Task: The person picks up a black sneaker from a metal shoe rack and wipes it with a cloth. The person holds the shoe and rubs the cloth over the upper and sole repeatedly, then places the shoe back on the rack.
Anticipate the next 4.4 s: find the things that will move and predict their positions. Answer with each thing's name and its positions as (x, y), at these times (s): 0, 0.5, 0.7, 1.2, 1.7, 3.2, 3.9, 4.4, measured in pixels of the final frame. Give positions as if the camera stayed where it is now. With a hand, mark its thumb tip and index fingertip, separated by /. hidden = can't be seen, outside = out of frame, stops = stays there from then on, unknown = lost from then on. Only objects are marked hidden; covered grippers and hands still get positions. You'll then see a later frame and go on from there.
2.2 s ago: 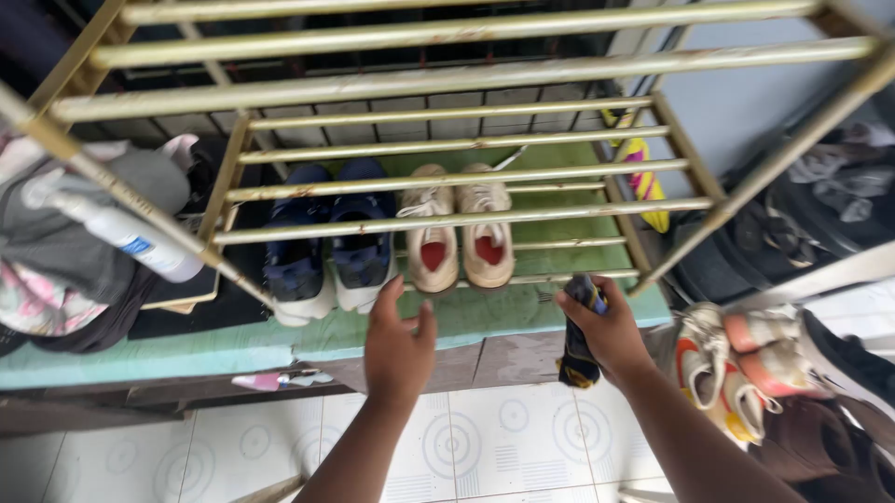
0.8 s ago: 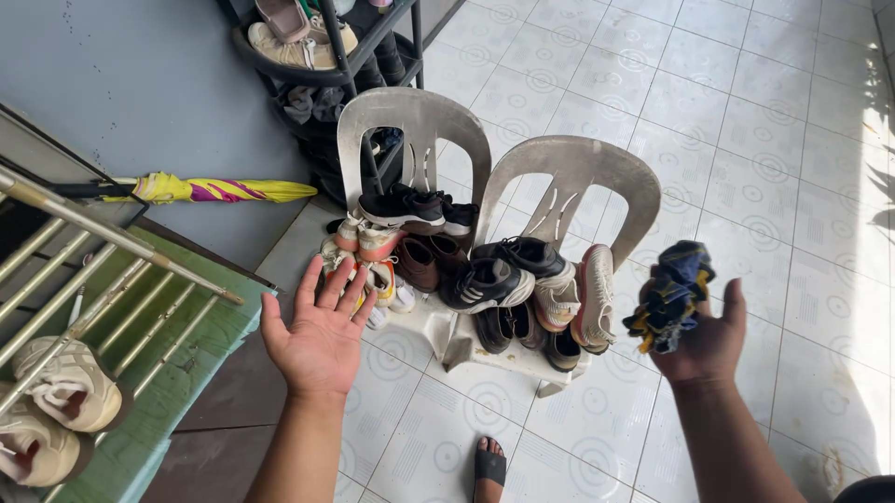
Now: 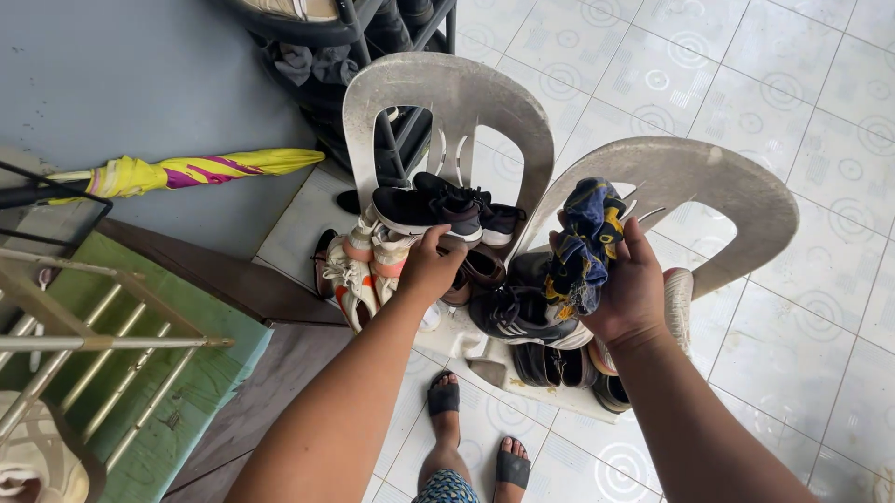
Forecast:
black sneaker with white sole: (425, 214) (400, 225) (402, 217) (266, 231) outside outside outside outside
blue and yellow cloth: (583, 249) (587, 251) (588, 247) (507, 278) (307, 345) outside outside outside
left hand: (464, 248)/(445, 224) (461, 249)/(438, 226) (448, 242)/(426, 217) (236, 271)/(219, 256) outside outside outside outside
right hand: (635, 222)/(583, 208) (633, 227)/(584, 213) (631, 226)/(583, 211) (559, 248)/(504, 233) (296, 333)/(307, 296) outside outside outside

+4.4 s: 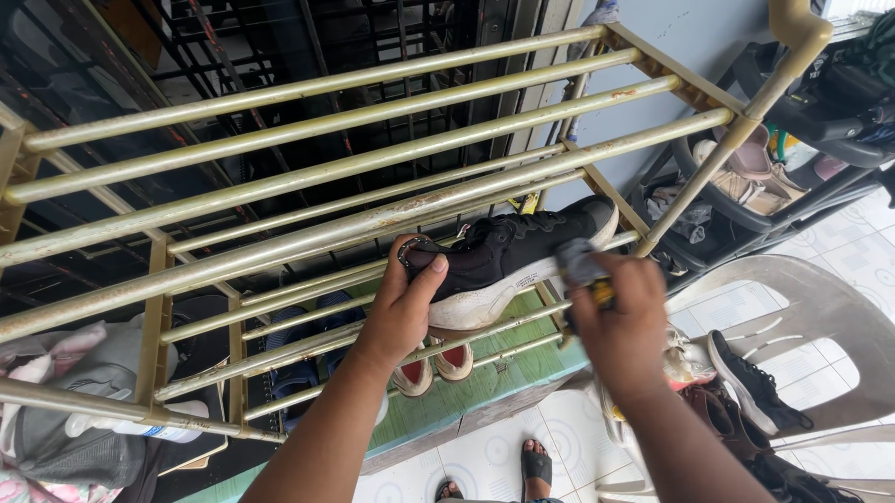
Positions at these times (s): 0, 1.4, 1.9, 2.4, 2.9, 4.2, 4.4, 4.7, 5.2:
blue and yellow cloth: (583, 272) (615, 258) (641, 248) (641, 253) (622, 254) (540, 279) (601, 247) (546, 278) (515, 298)
left hand: (440, 264)/(437, 250) (441, 267)/(441, 255) (438, 270)/(437, 254) (439, 272)/(438, 264) (446, 274)/(444, 266) (446, 276)/(442, 259) (451, 283)/(446, 264) (449, 280)/(446, 264) (437, 266)/(446, 260)
right hand: (577, 286)/(594, 261) (600, 262)/(622, 243) (631, 237)/(642, 231) (629, 240)/(644, 226) (615, 259)/(630, 232) (528, 304)/(537, 265) (592, 261)/(607, 235) (532, 304)/(540, 265) (509, 324)/(507, 283)

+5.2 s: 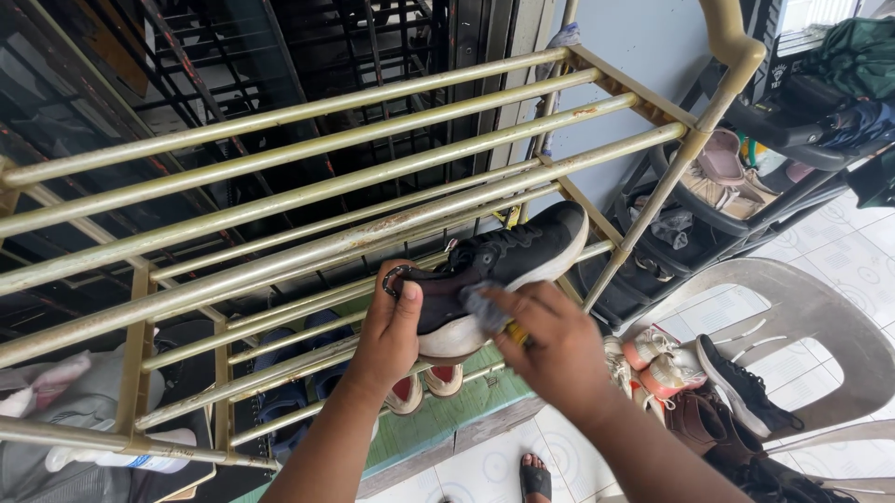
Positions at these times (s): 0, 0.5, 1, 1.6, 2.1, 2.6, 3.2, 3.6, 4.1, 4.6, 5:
black sneaker with white sole: (494, 272) (497, 263) (500, 254) (507, 247) (504, 262) (499, 261) (502, 266) (510, 264) (520, 264) (507, 270) (491, 253)
blue and yellow cloth: (491, 313) (492, 332) (471, 323) (486, 291) (498, 331) (512, 321) (567, 289) (572, 309) (574, 291) (550, 268) (514, 306)
left hand: (414, 285)/(424, 279) (479, 370)/(449, 275) (469, 359)/(452, 274) (472, 366)/(456, 288) (474, 362)/(458, 278) (477, 360)/(452, 273) (528, 330)/(472, 257) (544, 330)/(490, 257) (549, 338)/(502, 272) (540, 342)/(497, 279) (510, 353)/(460, 278)
right hand: (487, 339)/(481, 299) (492, 332)/(503, 304) (478, 334)/(483, 297) (478, 314)/(482, 280) (490, 354)/(492, 323) (504, 340)/(507, 313) (548, 299)/(566, 279) (560, 326)/(570, 299) (557, 309)/(573, 278) (540, 275)/(552, 251) (508, 325)/(510, 292)

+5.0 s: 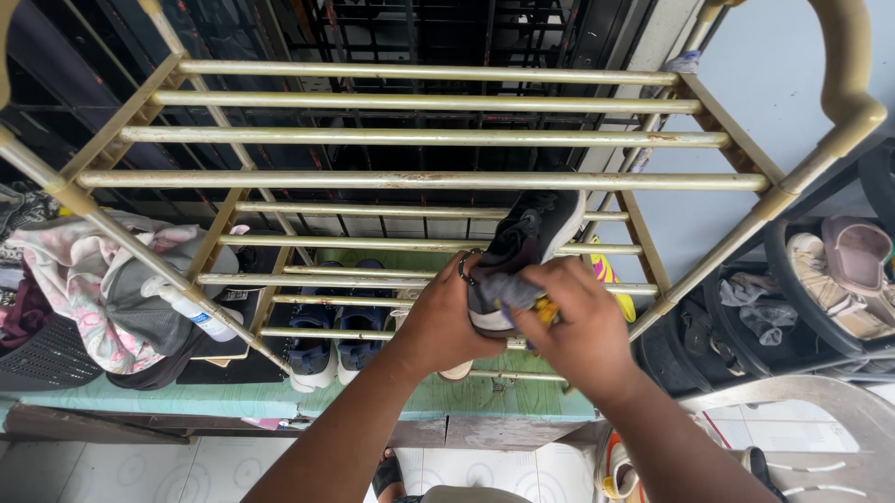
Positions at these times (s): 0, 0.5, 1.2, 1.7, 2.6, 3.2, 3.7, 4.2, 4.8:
blue and yellow cloth: (519, 296) (506, 299) (514, 289) (503, 283) (548, 301) (549, 306) (576, 297) (602, 282) (550, 311)
left hand: (505, 346)/(487, 257) (502, 335)/(495, 247) (499, 327)/(495, 246) (503, 332)/(491, 252) (498, 329)/(480, 243) (509, 327)/(489, 232) (550, 327)/(539, 229) (563, 311)/(539, 220) (545, 310)/(537, 226)
right hand: (507, 312)/(520, 282) (499, 317)/(509, 285) (506, 307)/(519, 275) (505, 284)/(523, 261) (546, 288)/(559, 276) (539, 304)/(553, 288) (563, 308)/(582, 281) (591, 285)/(614, 278) (554, 327)/(575, 294)

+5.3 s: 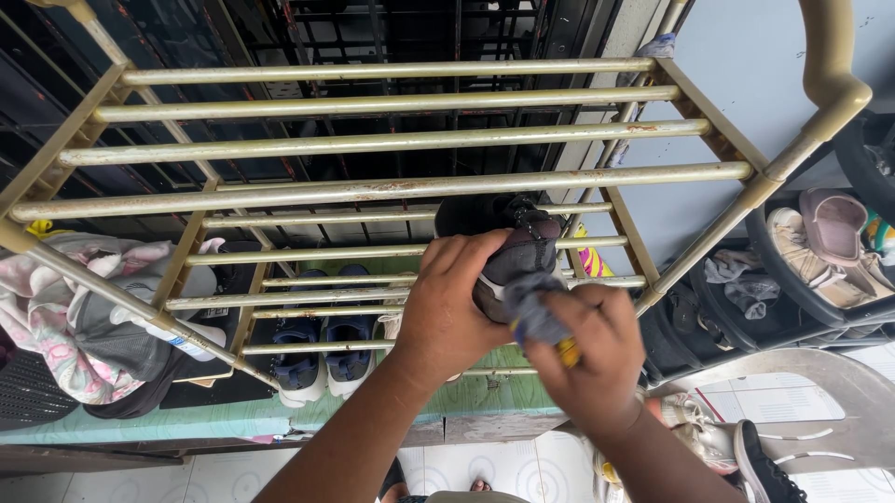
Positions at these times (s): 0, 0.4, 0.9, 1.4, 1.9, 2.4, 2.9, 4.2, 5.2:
black sneaker with white sole: (506, 249) (496, 253) (502, 242) (505, 264) (506, 256) (507, 255) (502, 254) (497, 259) (497, 267)
blue and yellow cloth: (538, 314) (551, 293) (580, 260) (616, 267) (563, 306) (549, 289) (515, 291) (611, 275) (620, 266)
left hand: (532, 328)/(508, 233) (520, 329)/(501, 242) (541, 324)/(527, 243) (472, 304)/(465, 244) (490, 308)/(474, 270) (501, 308)/(474, 274) (496, 303)/(474, 274) (487, 308)/(470, 282) (484, 318)/(469, 290)
right hand: (526, 330)/(543, 301) (540, 293)/(557, 272) (521, 287)/(573, 240) (582, 282)/(588, 245) (559, 328)/(580, 297) (536, 319)/(546, 285) (517, 318)/(517, 291) (605, 272)/(622, 269) (602, 266)/(621, 255)

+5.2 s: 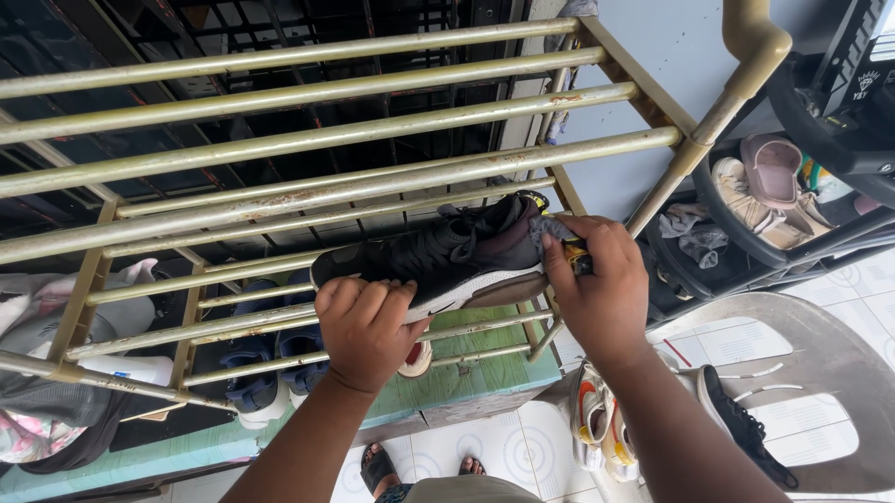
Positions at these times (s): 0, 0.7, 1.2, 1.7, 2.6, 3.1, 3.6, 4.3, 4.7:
black sneaker with white sole: (441, 260) (431, 256) (435, 260) (433, 252) (437, 260) (437, 256) (430, 252) (415, 254) (404, 252)
blue and yellow cloth: (561, 245) (513, 259) (541, 241) (544, 243) (537, 230) (504, 271) (557, 281) (485, 277) (475, 268)
left hand: (434, 314)/(413, 289) (428, 310)/(411, 286) (432, 310)/(412, 282) (387, 259)/(339, 225) (389, 263)/(367, 240) (389, 260)/(364, 240) (353, 242)/(343, 226) (366, 280)/(374, 247) (336, 272)/(364, 257)
right hand: (544, 247)/(560, 234) (516, 270)/(520, 247) (516, 251)/(535, 228) (513, 259)/(550, 230) (533, 243)/(540, 209) (493, 301)/(497, 270) (565, 251)/(562, 243) (470, 308)/(475, 276) (472, 278)/(489, 255)

